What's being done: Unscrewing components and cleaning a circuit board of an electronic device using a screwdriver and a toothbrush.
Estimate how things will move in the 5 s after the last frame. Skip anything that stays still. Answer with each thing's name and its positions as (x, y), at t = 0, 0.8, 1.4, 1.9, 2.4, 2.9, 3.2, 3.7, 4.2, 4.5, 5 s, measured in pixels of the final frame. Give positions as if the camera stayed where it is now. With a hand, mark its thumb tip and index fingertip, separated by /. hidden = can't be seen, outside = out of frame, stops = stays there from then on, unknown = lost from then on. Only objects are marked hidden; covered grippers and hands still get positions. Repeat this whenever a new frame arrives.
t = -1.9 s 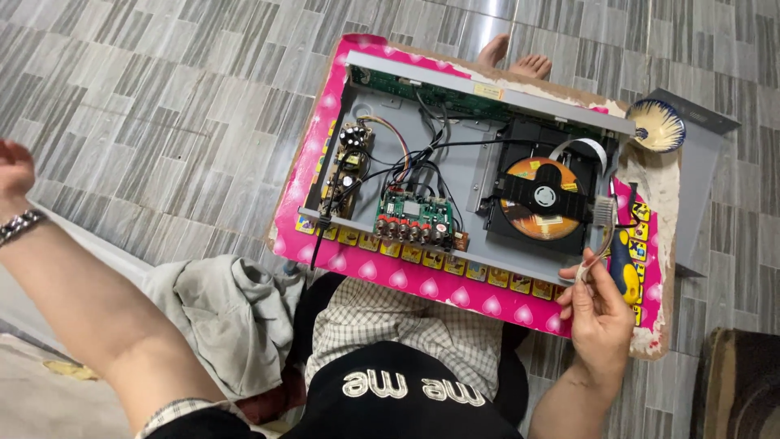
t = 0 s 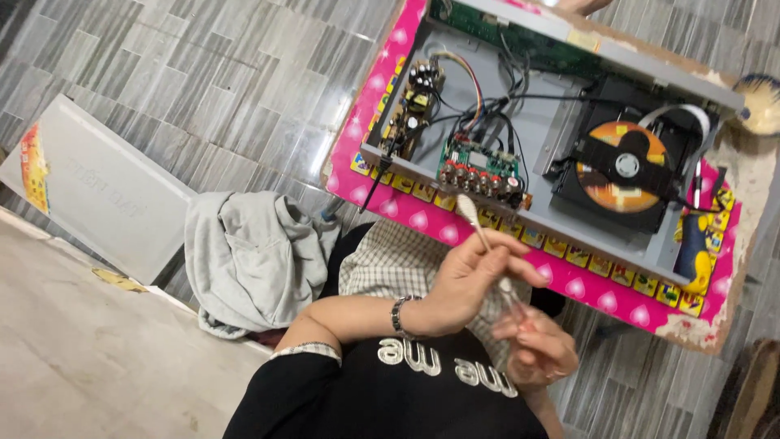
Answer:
pink and white toothbrush: (497, 271) (584, 278) (546, 164) (552, 149) (566, 137) (560, 159) (599, 226) (548, 193) (532, 195) (568, 203) (547, 197)
green circuit board with red jacks: (483, 172) (483, 172) (493, 162) (504, 139) (501, 140) (503, 153) (507, 147) (499, 154) (500, 159) stops
left hand: (501, 253)/(520, 251) (458, 197)/(463, 126) (472, 192)/(483, 153) (488, 158)/(471, 80) (452, 93)/(484, 112) (474, 87)/(494, 108) (483, 83)/(506, 107) (480, 87)/(497, 100) (486, 91)/(505, 116) stops
right hand: (529, 360)/(524, 334) (654, 355)/(601, 329) (510, 209)/(531, 175) (524, 173)/(541, 147) (528, 167)/(543, 147) (525, 187)/(564, 163) (634, 289)/(592, 268) (598, 218)/(582, 205) (593, 212)/(562, 216) (633, 225)/(600, 227) (605, 214)/(576, 218)

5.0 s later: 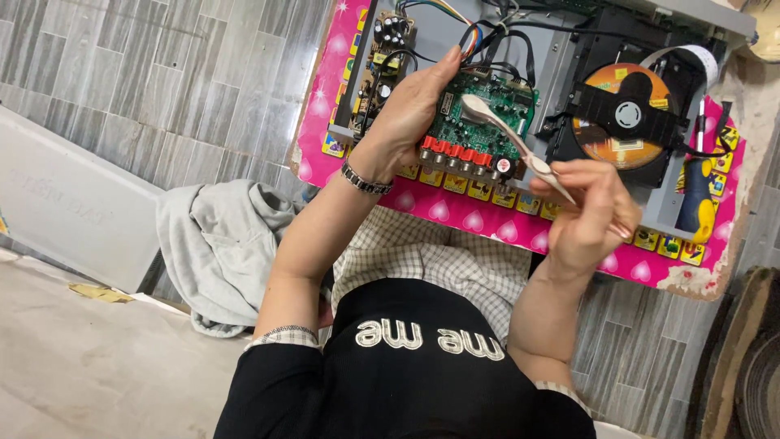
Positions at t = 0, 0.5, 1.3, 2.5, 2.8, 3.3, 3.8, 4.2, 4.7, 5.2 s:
pink and white toothbrush: (537, 166) (570, 186) (575, 183) (559, 170) (597, 201) (560, 183) (555, 191) (555, 184) (571, 212) (578, 219)
left hand: (455, 53)/(479, 76) (452, 52)/(476, 80) (449, 52)/(474, 69) (458, 60)/(475, 80) (455, 54)/(468, 59) (460, 57)/(481, 67) stops
right hand: (603, 181)/(571, 187) (635, 195)/(601, 199) (643, 203)/(607, 204) (609, 178)/(585, 176) (673, 230)/(625, 227) (602, 219)/(577, 218) (611, 217)/(576, 216) (601, 213)/(570, 209) (631, 237)/(595, 237) (652, 240)/(608, 244)

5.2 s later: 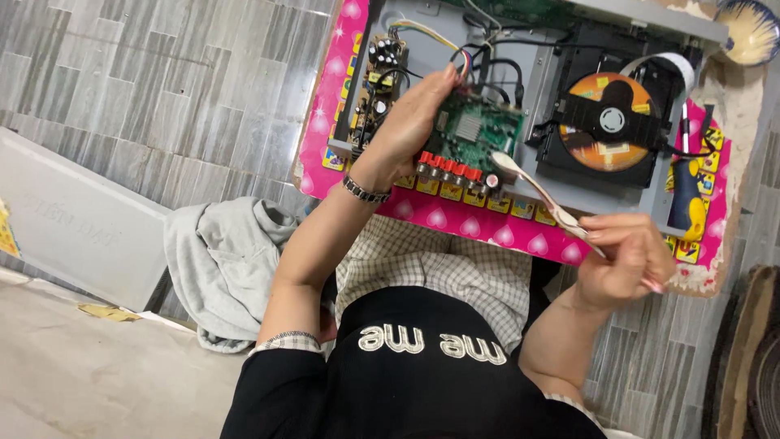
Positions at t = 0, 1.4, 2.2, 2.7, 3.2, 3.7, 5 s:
pink and white toothbrush: (568, 219) (517, 162) (517, 153) (519, 156) (529, 156) (499, 167) (487, 181)
left hand: (448, 73)/(466, 78) (428, 60)/(461, 90) (417, 58)/(469, 98) (417, 58)/(471, 94) (417, 57)/(472, 98) (414, 58)/(474, 93) (411, 57)/(478, 98)
right hand: (638, 236)/(597, 243) (576, 172)/(543, 181) (574, 160)/(544, 168) (577, 163)/(547, 172) (581, 168)/(556, 173) (545, 184)/(524, 189) (512, 202)/(498, 208)

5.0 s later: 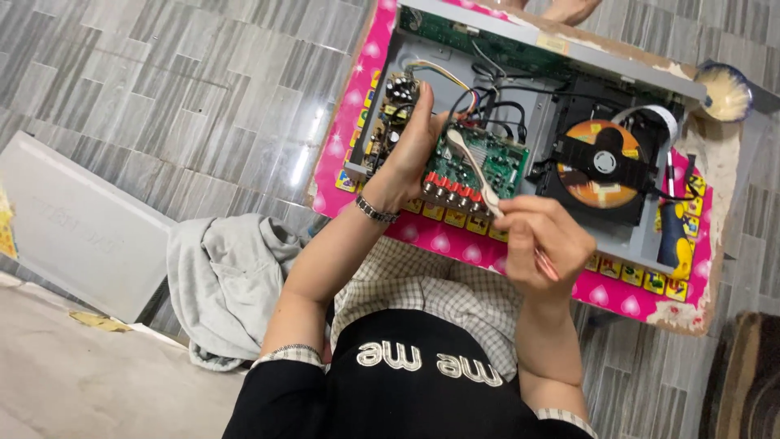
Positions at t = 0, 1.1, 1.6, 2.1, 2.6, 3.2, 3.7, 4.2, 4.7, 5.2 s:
pink and white toothbrush: (491, 199) (495, 205) (502, 193) (520, 218) (511, 215) (519, 228) (510, 223) (516, 215) (509, 194) (517, 210)
left hand: (424, 84)/(482, 124) (417, 80)/(468, 123) (442, 98)/(465, 112) (440, 101)/(479, 114) (446, 110)/(471, 115) (450, 107)/(474, 118) (447, 102)/(476, 122) (435, 100)/(475, 119) (433, 98)/(478, 125) (425, 95)/(478, 121)
right hand: (515, 219)/(500, 224) (531, 216)/(505, 236) (541, 206)/(511, 221) (583, 226)/(543, 239) (565, 229)/(531, 238) (581, 243)/(545, 253) (567, 238)/(533, 243) (574, 231)/(535, 239) (556, 211)/(526, 220) (578, 220)/(536, 230)

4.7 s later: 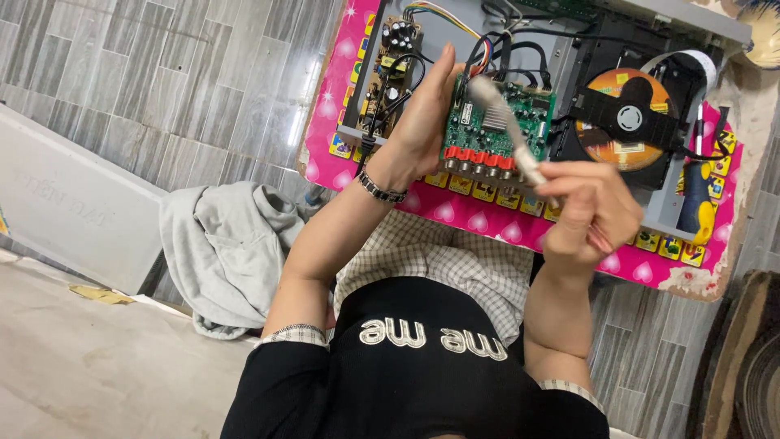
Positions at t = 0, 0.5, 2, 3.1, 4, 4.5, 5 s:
pink and white toothbrush: (529, 165) (537, 182) (571, 155) (608, 141) (664, 122) (624, 127) (650, 140)
green circuit board with red jacks: (500, 129) (496, 127) (497, 108) (502, 104) (498, 111) (501, 111) (504, 107)
left hand: (446, 48)/(495, 82) (436, 46)/(496, 77) (459, 57)/(480, 53) (465, 49)/(490, 50) stops
right hand: (583, 185)/(546, 194) (608, 196)/(557, 205) (614, 164)/(623, 150) (677, 137)/(659, 134) (736, 106)/(711, 124) (711, 116)/(688, 132) (732, 120)/(709, 143)

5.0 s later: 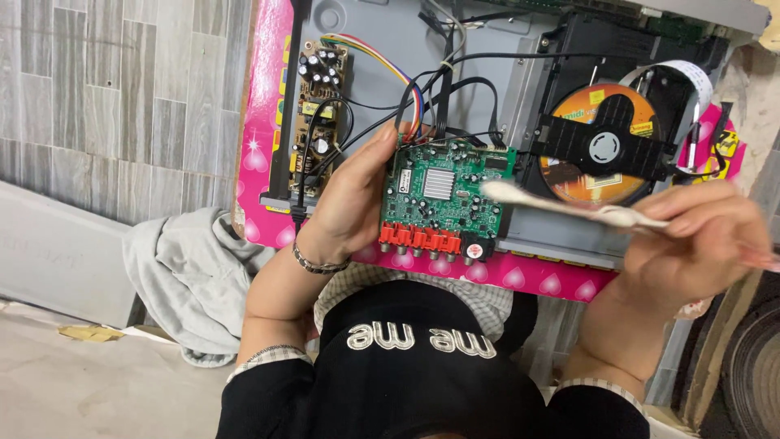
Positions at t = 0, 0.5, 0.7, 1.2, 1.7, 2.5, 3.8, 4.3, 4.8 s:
pink and white toothbrush: (620, 217) (639, 224) (575, 207) (556, 204) (555, 209) (494, 233) (515, 234) (526, 226) (552, 228)
left hand: (393, 133)/(428, 131) (392, 136)/(422, 125) (391, 134)/(421, 128) (385, 126)/(428, 131) (381, 121)/(436, 132) (381, 123)/(428, 132) (378, 119)/(431, 134) (379, 120)/(434, 134) (373, 118)/(432, 130)
right hand: (714, 211)/(686, 231) (743, 214)/(709, 230) (688, 227)/(645, 226) (619, 204)/(595, 230) (625, 194)/(599, 237) (536, 303)/(514, 263) (601, 280)/(537, 259) (624, 270)/(556, 252) (657, 277)/(578, 257)

